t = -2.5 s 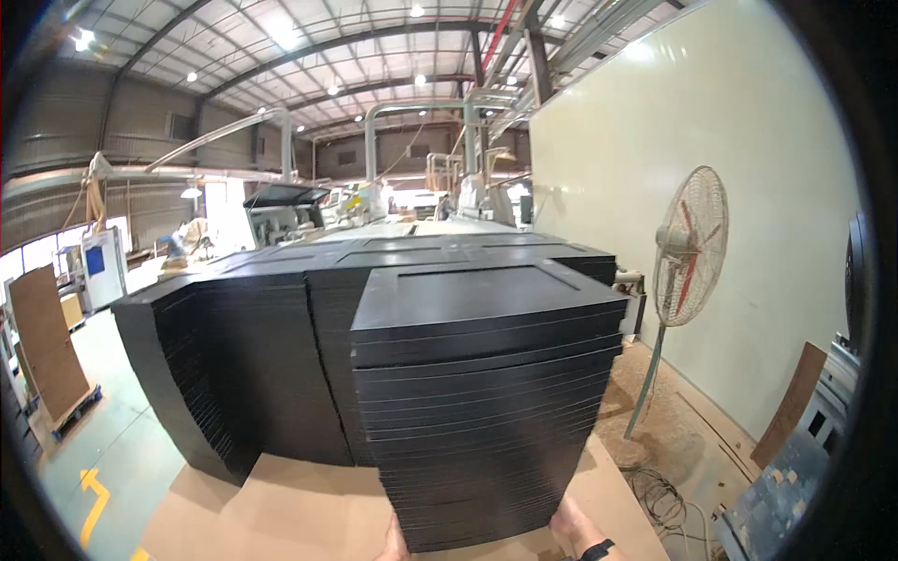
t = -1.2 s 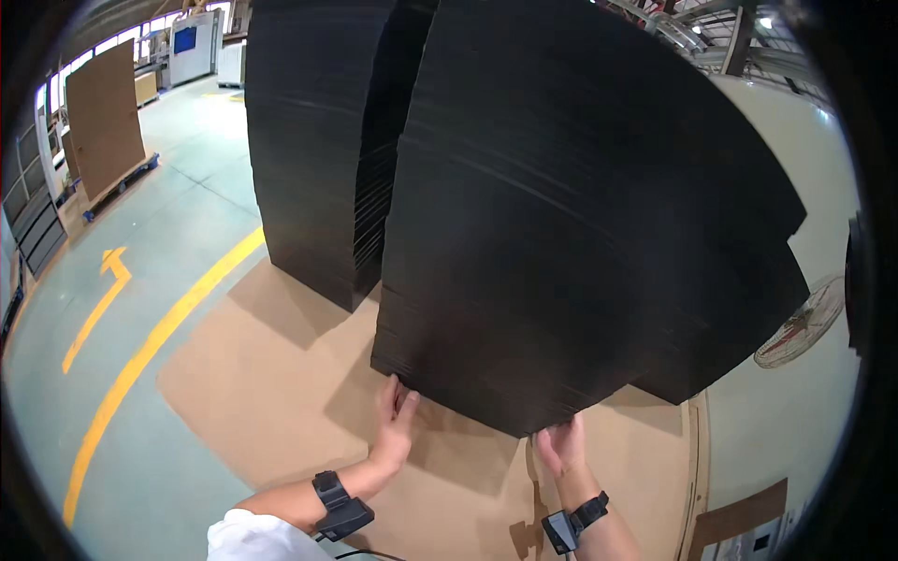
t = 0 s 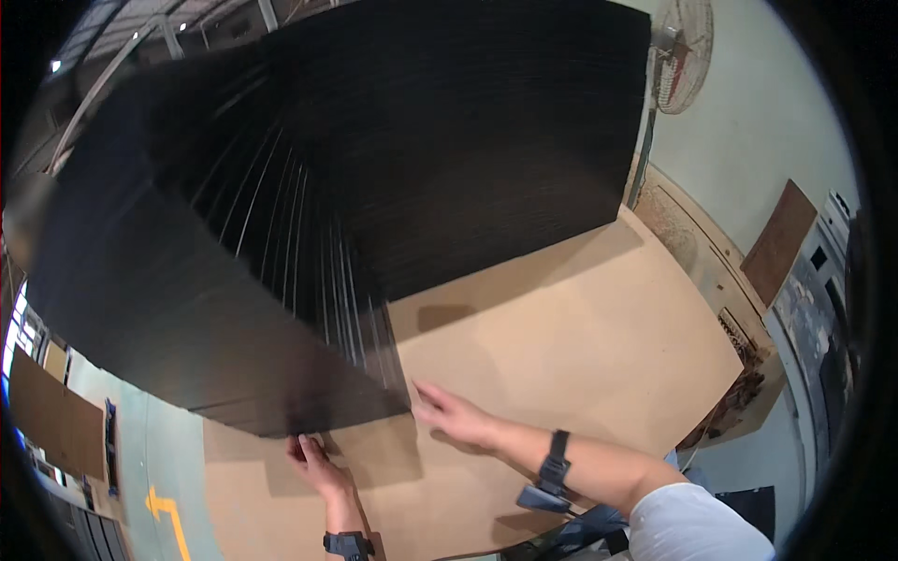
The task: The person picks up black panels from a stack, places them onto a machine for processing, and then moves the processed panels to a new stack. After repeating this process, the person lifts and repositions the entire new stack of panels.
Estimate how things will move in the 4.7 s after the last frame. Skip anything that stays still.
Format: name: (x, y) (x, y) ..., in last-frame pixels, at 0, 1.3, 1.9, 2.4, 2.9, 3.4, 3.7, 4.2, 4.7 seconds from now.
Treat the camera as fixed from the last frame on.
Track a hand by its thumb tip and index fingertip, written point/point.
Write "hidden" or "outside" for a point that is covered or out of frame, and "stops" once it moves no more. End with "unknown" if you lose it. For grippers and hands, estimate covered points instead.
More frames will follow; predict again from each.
left hand: (299, 439)/(291, 431) (721, 539)/(724, 534) (703, 545)/(703, 538) unknown
right hand: (413, 404)/(412, 385) outside outside unknown

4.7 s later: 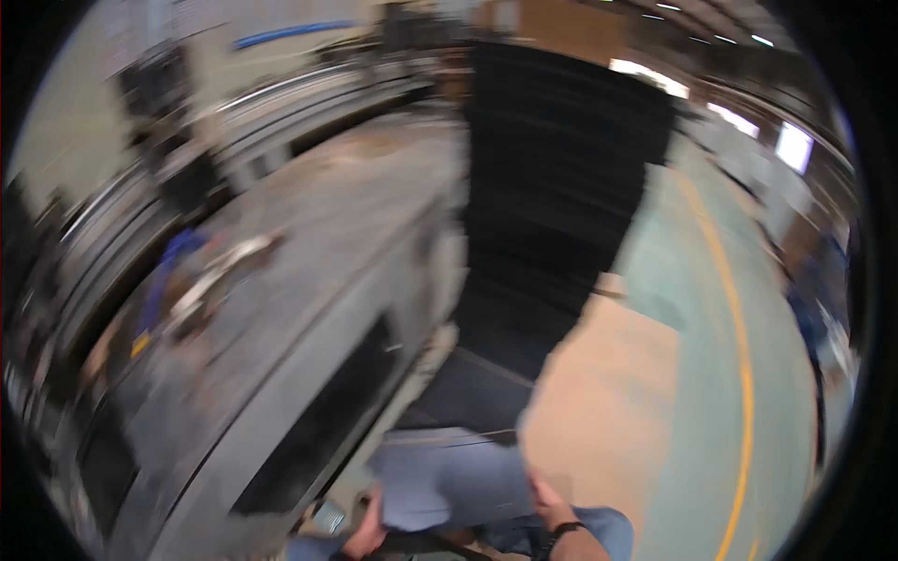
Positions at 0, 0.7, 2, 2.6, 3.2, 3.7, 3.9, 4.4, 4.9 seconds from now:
short stack of black panels: (452, 480) (448, 497) (236, 450) (185, 434) (158, 437) hidden hidden hidden hidden
tall uneven stack of black panels: (550, 203) (550, 203) (550, 203) (550, 203) (550, 203) (519, 238) (523, 250) (524, 255) (526, 260)
left hand: (380, 493)/(395, 492) (341, 518)/(367, 510) (155, 506)/(176, 493) (149, 520)/(168, 510) (367, 431)/(375, 439) (421, 317)/(425, 330) (426, 315)/(431, 327) stops
right hand: (528, 472)/(516, 476) (561, 453)/(533, 451) (334, 406)/(312, 411) (260, 434)/(276, 422) (557, 363)/(529, 368) (558, 361)/(549, 368) (550, 361)/(542, 361) (554, 353)/(540, 360) (546, 370)/(531, 372)

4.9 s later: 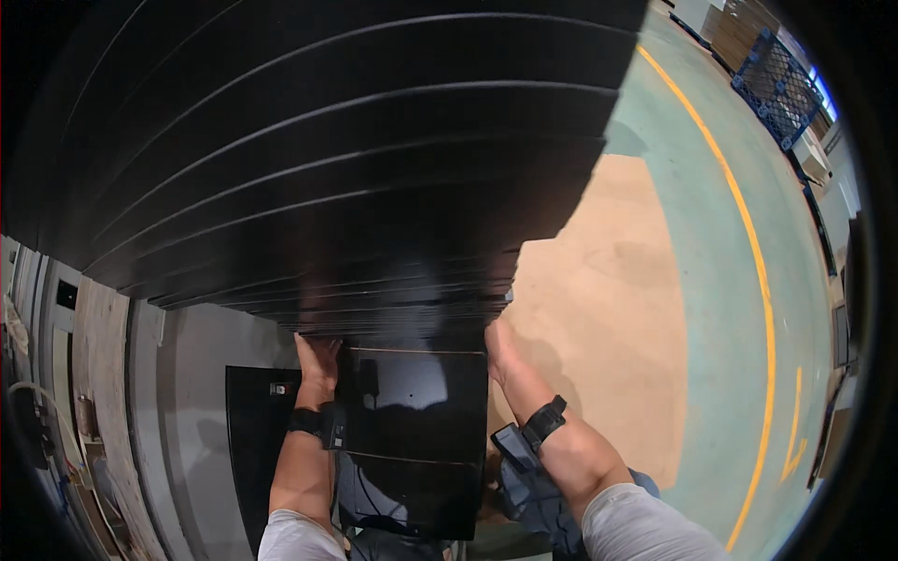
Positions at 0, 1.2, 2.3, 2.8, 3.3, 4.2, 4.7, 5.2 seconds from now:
tall uneven stack of black panels: (358, 182) (276, 266) (339, 350) (337, 388) (346, 456) (343, 560) outside outside
right hand: (488, 303)/(470, 306) (462, 274)/(471, 270) (440, 389)/(455, 389) (455, 400)/(465, 400) (457, 430)/(466, 426) (455, 473)/(465, 464) outside/(372, 547) outside

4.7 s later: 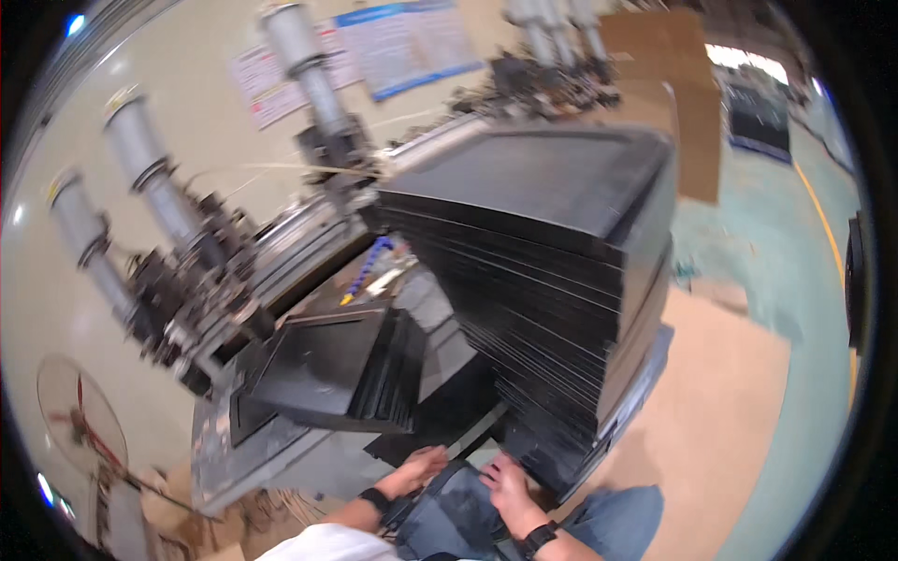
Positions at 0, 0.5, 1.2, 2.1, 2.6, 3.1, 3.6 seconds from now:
short stack of black panels: (341, 370) (343, 368) (375, 395) (277, 265) (486, 108) (479, 91) hidden
left hand: (442, 448)/(446, 453) (232, 391)/(259, 392) (269, 428)/(294, 419) (150, 279)/(171, 274) (335, 74)/(399, 84) (322, 229)/(325, 208) (294, 428)/(274, 411)
right hand: (497, 454)/(497, 452) (403, 363)/(425, 345) (431, 398)/(442, 378) (421, 127)/(409, 173) (707, 21)/(698, 44) (517, 51)/outside (306, 154)/(248, 152)

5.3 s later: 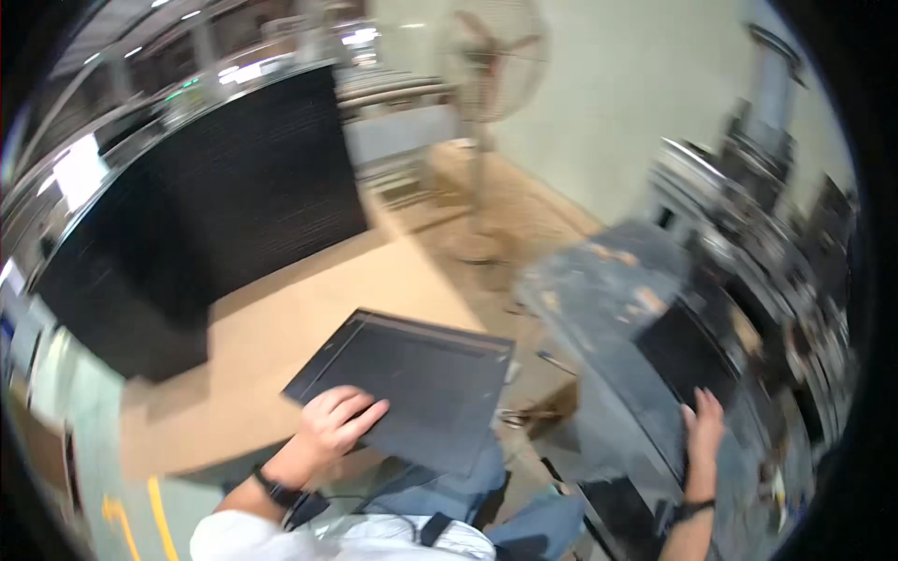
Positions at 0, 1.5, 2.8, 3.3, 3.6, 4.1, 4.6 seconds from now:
black rectangular panel: (404, 388) (256, 302) (256, 302) hidden hidden hidden hidden
black rectangular panel: (688, 355) (701, 368) (254, 324) (251, 308) (246, 314) stops
black rectangular panel: hidden hidden (687, 352) (687, 361) (687, 361) (667, 354) (415, 375)
black rectangular panel: hidden hidden hidden hidden hidden (760, 435) (690, 360)
left hand: (365, 421)/(385, 403) (621, 431)/(640, 406) (263, 359)/(269, 341) (253, 350)/(245, 323) (318, 329)/(315, 297) (657, 429)/(667, 385) (368, 398)/(383, 389)

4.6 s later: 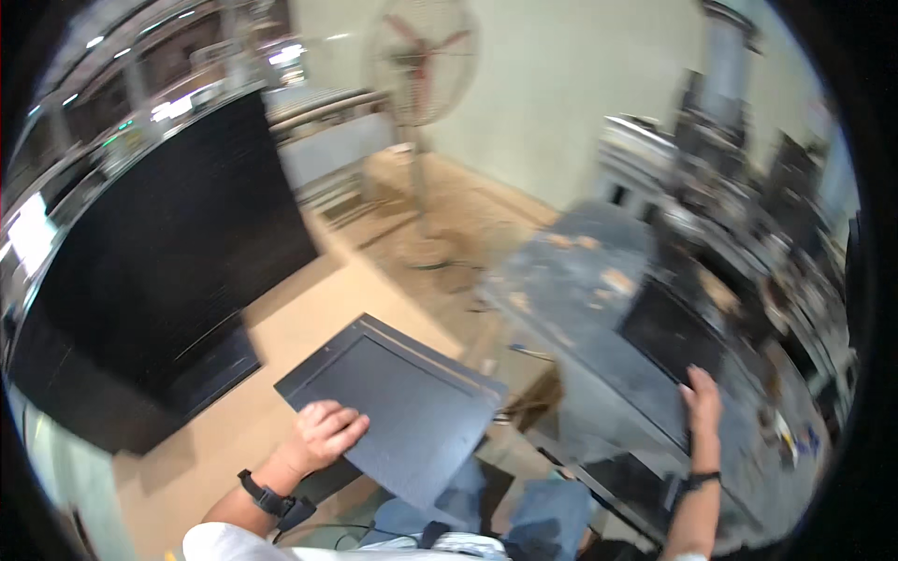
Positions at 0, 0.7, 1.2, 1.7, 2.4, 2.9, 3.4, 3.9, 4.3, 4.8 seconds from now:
black rectangular panel: (393, 410) (224, 353) (207, 351) (207, 351) (207, 351) hidden hidden hidden hidden hidden
black rectangular panel: (673, 337) (672, 340) (672, 340) (610, 390) (211, 364) (224, 351) (211, 367) (211, 367) (211, 367) hidden
black rectangular panel: hidden hidden hidden (708, 390) (665, 334) (672, 343) (672, 343) (627, 396) (391, 416) (211, 360)
black rectangular panel: hidden hidden hidden hidden hidden hidden hidden (696, 383) (674, 336) (671, 341)
left hand: (351, 434)/(364, 423) (222, 400)/(211, 360) (565, 377)/(582, 350) (583, 431)/(610, 409) (224, 392)/(222, 368) (221, 401)/(203, 356) (463, 377)/(473, 344) (599, 437)/(627, 417) (351, 444)/(369, 430) (223, 391)/(209, 367)

